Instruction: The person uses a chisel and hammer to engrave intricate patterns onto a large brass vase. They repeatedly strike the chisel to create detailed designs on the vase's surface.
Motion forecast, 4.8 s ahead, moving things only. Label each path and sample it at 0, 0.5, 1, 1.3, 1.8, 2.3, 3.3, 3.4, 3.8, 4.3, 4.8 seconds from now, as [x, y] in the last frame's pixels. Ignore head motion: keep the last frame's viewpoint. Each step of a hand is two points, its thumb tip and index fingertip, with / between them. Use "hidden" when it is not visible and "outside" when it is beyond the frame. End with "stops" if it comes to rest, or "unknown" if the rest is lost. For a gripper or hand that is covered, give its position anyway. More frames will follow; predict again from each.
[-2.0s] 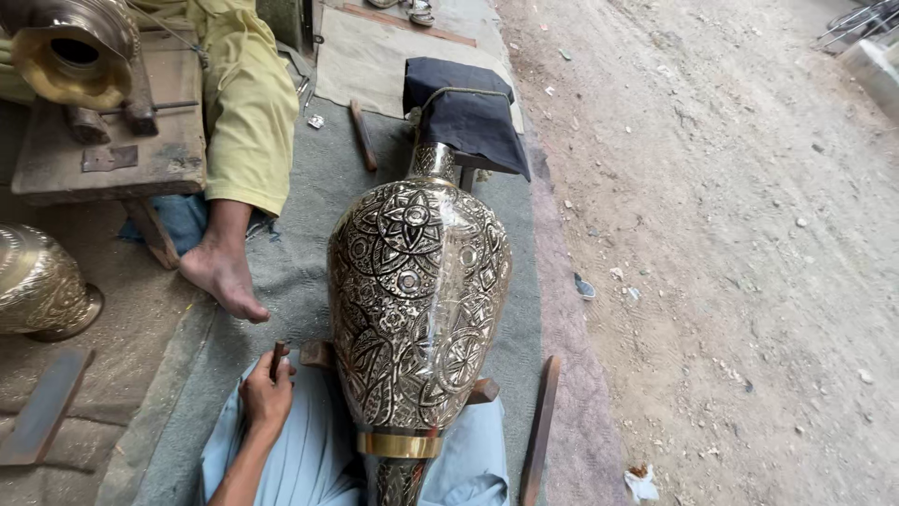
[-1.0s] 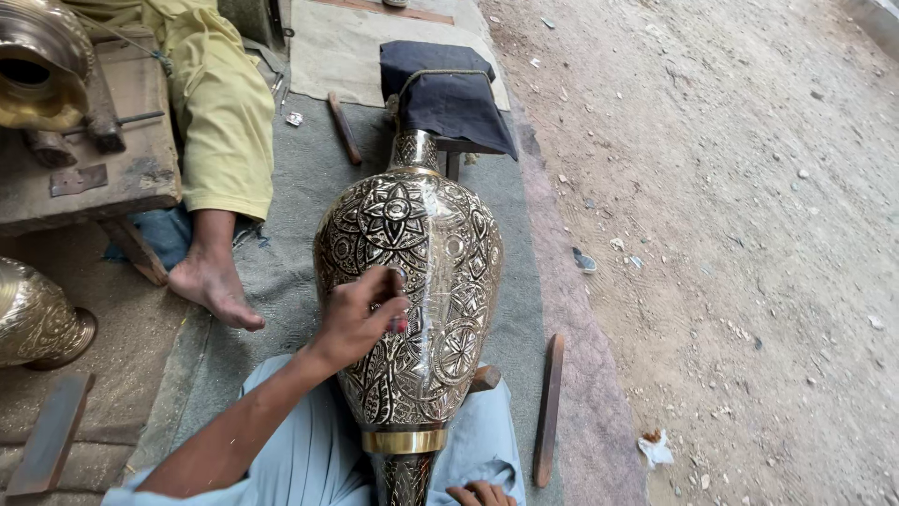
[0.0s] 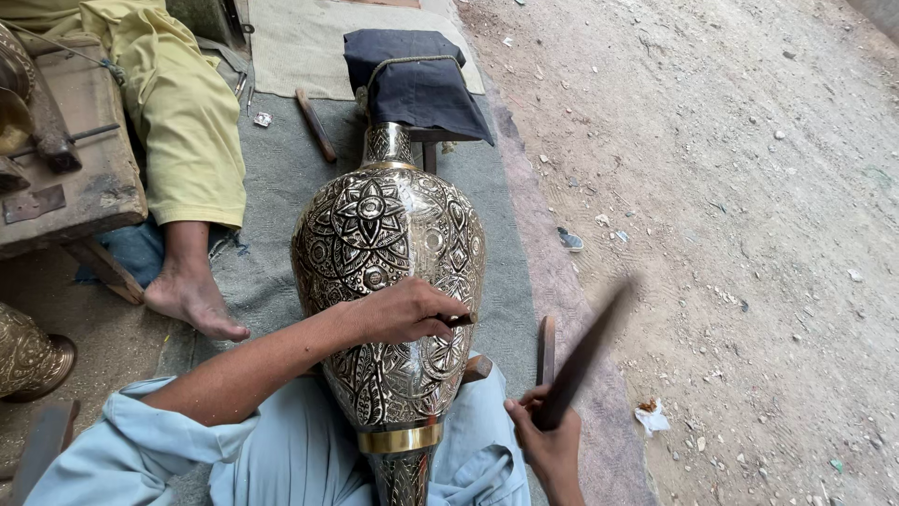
small metal chisel: [454, 320] [458, 325] [454, 334] [455, 338] [454, 343] [451, 344] [444, 344] [445, 339] [427, 333] [402, 257] [407, 270]
flat wooden mallet stick: [584, 354] [512, 351] [527, 381] [505, 358] [539, 381] [502, 364] [507, 393] [501, 364] [522, 399] [491, 375] [493, 286]
left hand: [451, 338]/[462, 323] [445, 345]/[463, 330] [440, 351]/[457, 335] [440, 354]/[460, 341] [438, 358]/[464, 345] [436, 357]/[459, 347] [429, 357]/[451, 348] [427, 356]/[451, 344] [420, 345]/[445, 335] [409, 274]/[406, 268] [419, 284]/[416, 269]
right hand: [511, 401]/[523, 403] [501, 407]/[511, 399] [497, 417]/[507, 408] [497, 414]/[506, 412] [492, 419]/[502, 417] [494, 414]/[503, 415] [493, 419]/[505, 415] [498, 416]/[507, 414] [501, 416]/[513, 408] [487, 421]/[504, 427] [521, 314]/[535, 323]

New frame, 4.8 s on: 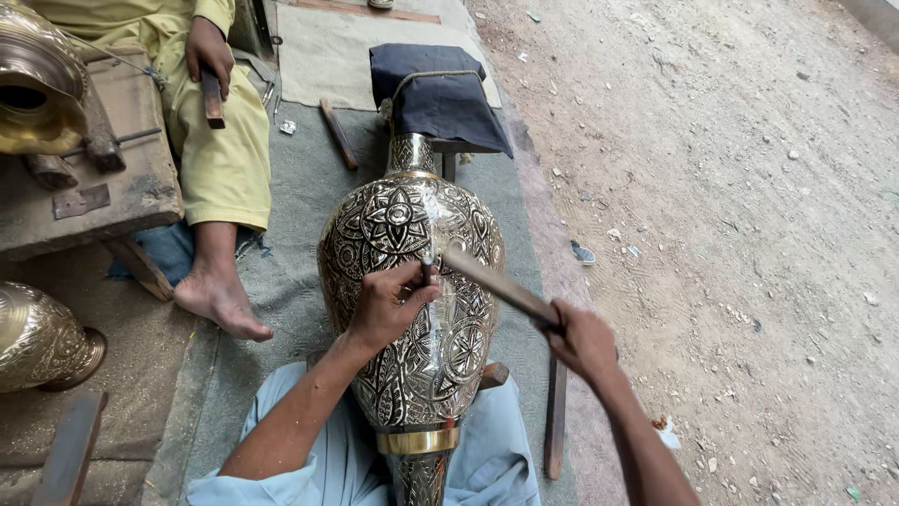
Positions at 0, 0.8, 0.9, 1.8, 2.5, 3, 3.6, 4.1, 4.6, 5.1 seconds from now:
small metal chisel: [427, 274] [427, 275] [425, 277] [436, 282] [435, 284] [440, 288] [437, 291] [385, 292] [397, 297] [396, 322]
flat wooden mallet stick: [508, 292] [482, 235] [498, 275] [526, 233] [494, 265] [515, 267] [518, 294] [513, 298] [534, 293] [470, 296]
left hand: [439, 288]/[436, 273] [439, 289]/[436, 281] [438, 291]/[434, 284] [445, 295]/[444, 281] [443, 299]/[438, 291] [449, 303]/[448, 290] [446, 307]/[442, 294] [408, 284]/[407, 278] [416, 297]/[408, 294] [413, 305]/[406, 298]
right hand: [536, 321]/[550, 330] [508, 291]/[506, 283] [538, 292]/[534, 291] [510, 296]/[512, 294] [542, 310]/[548, 301] [542, 315]/[542, 310] [560, 329]/[550, 327] [568, 343]/[567, 336] [574, 303]/[572, 306] [529, 288]/[521, 287]

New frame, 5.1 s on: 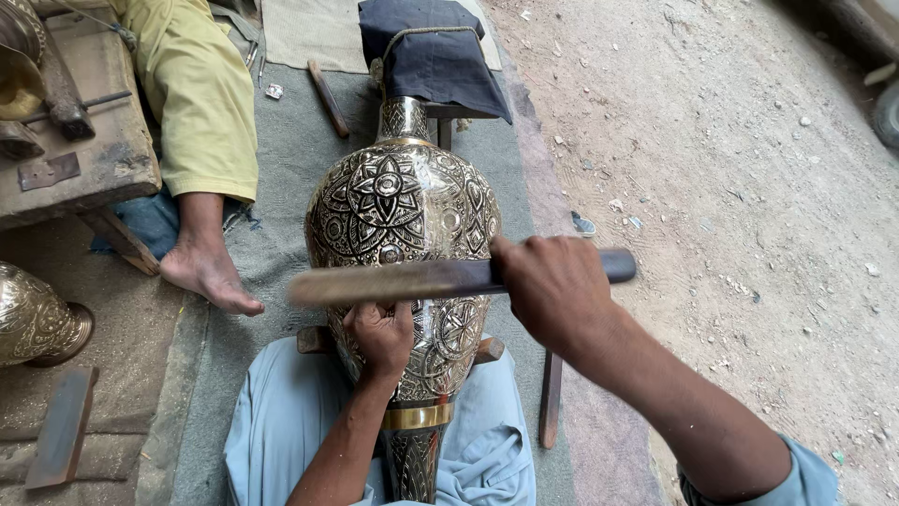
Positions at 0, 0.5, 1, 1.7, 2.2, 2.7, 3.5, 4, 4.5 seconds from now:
small metal chisel: [386, 305] [378, 293] [383, 296] [389, 315] [393, 311] [395, 316] hidden hidden [445, 279]
flat wooden mallet stick: [461, 278] [443, 261] [491, 272] [434, 285] [451, 279] [500, 295] [482, 295] [516, 311] [522, 381]
left hand: [403, 288]/[396, 280] [400, 285]/[387, 274] [403, 286]/[393, 276] [403, 293]/[395, 283] [406, 291]/[398, 285] [413, 291]/[408, 282] [413, 289]/[407, 278] [428, 281]/[424, 277] [453, 297]/[450, 285]
right hand: [522, 269]/[514, 269] [537, 268]/[518, 242] [528, 266]/[535, 271] [518, 282]/[503, 278] [531, 278]/[521, 276] [548, 298]/[544, 289] [550, 287]/[541, 283] [569, 318]/[569, 307] [485, 428]/[493, 433]

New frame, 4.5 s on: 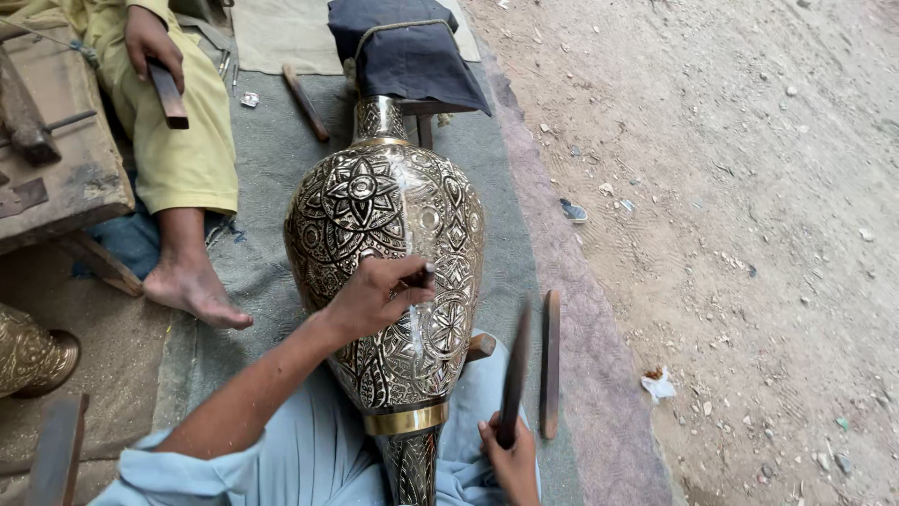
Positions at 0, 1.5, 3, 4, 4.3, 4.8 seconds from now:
small metal chisel: [426, 277] [468, 315] [459, 310] [448, 301] [443, 298] [434, 296]
flat wooden mallet stick: [514, 374] [520, 371] [566, 361] [557, 341] [542, 329] [510, 344]
left hand: [434, 294]/[430, 282] [453, 328]/[473, 320] [440, 324]/[469, 315] [434, 320]/[460, 302] [433, 315]/[457, 300] [428, 315]/[446, 299]
right hand: [479, 423]/[488, 427] [500, 398]/[508, 398] [515, 397]/[524, 393] [508, 388]/[514, 385] [525, 380]/[534, 374] [517, 375]/[525, 367]

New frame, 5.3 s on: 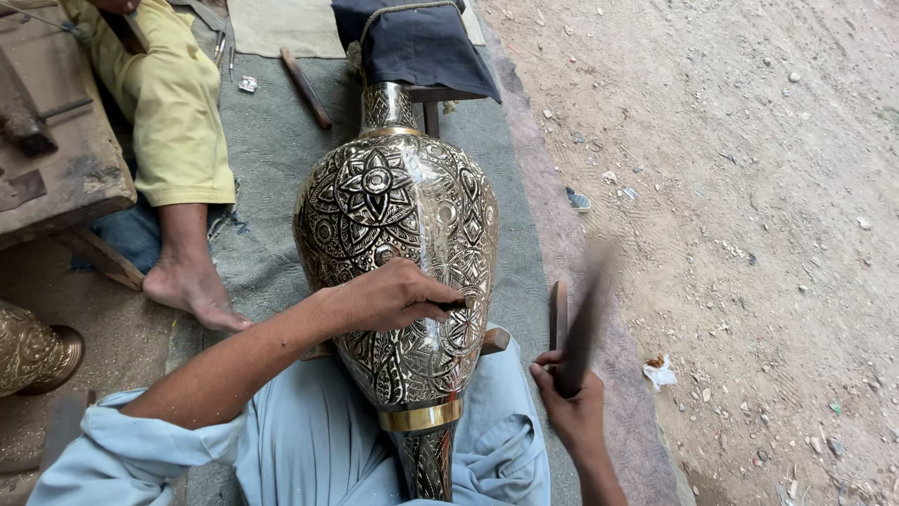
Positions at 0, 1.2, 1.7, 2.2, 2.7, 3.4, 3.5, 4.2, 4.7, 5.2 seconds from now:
small metal chisel: [454, 304] [428, 294] [432, 303] [425, 301] [427, 306] [417, 306] [414, 308] [412, 306] [407, 309] [408, 313]
flat wooden mallet stick: [586, 320] [583, 310] [530, 319] [550, 310] [492, 317] [581, 294] [494, 317] [511, 294] [481, 307] [522, 301]
left hand: [445, 319]/[464, 302] [431, 316]/[440, 291] [430, 319]/[444, 297] [428, 320]/[435, 304] [424, 321]/[437, 304] [421, 323]/[427, 300] [421, 325]/[425, 303] [417, 326]/[418, 305] stops
right hand: [535, 369]/[544, 361] [549, 364]/[568, 370] [538, 358]/[544, 349] [540, 368]/[549, 350] [545, 375]/[543, 354] [545, 364]/[546, 347] [550, 369]/[547, 351] [535, 364]/[531, 340] [547, 361]/[540, 347] [531, 354]/[527, 341]

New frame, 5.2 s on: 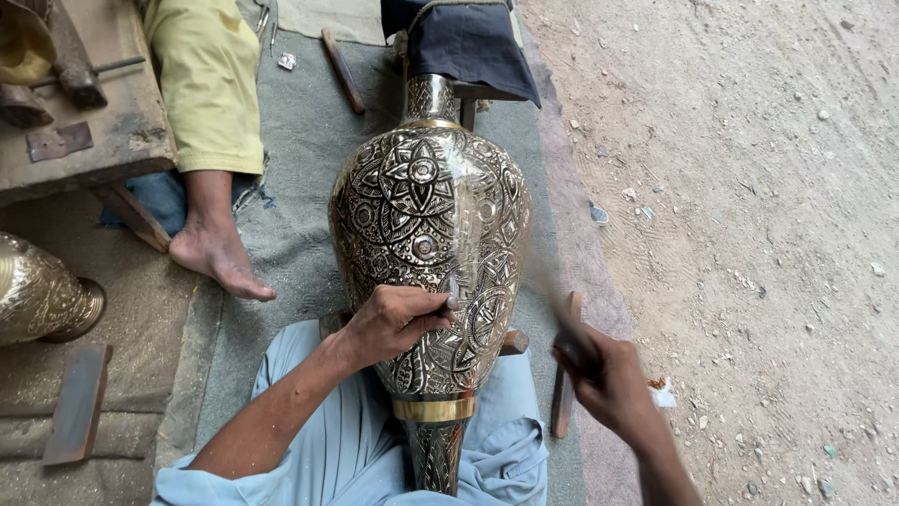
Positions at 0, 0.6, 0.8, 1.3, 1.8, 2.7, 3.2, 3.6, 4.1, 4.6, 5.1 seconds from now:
small metal chisel: [445, 306] [437, 306] [428, 312] [423, 312] [416, 325] [423, 315] [417, 330] [418, 336] [420, 335] [414, 345] [413, 341]
flat wooden mallet stick: [555, 306] [528, 323] [505, 324] [585, 300] [499, 327] [478, 285] [476, 315] [475, 319] [457, 307] [467, 319] [437, 308]
left hand: [448, 322]/[454, 298] [442, 324]/[442, 303] [435, 324]/[437, 312] [433, 324]/[430, 311] [434, 333]/[429, 318] [436, 332]/[431, 313] [435, 337]/[431, 320] [436, 340]/[430, 327] stops
right hand: [559, 359]/[556, 347] [577, 376]/[574, 353] [590, 383]/[582, 357] [591, 357]/[580, 343] [594, 357]/[584, 350] [564, 337]/[556, 330] [577, 341]/[565, 331] [574, 343]/[562, 331] [567, 328]/[559, 325] [559, 321]/[569, 325] [555, 313]/[550, 312]

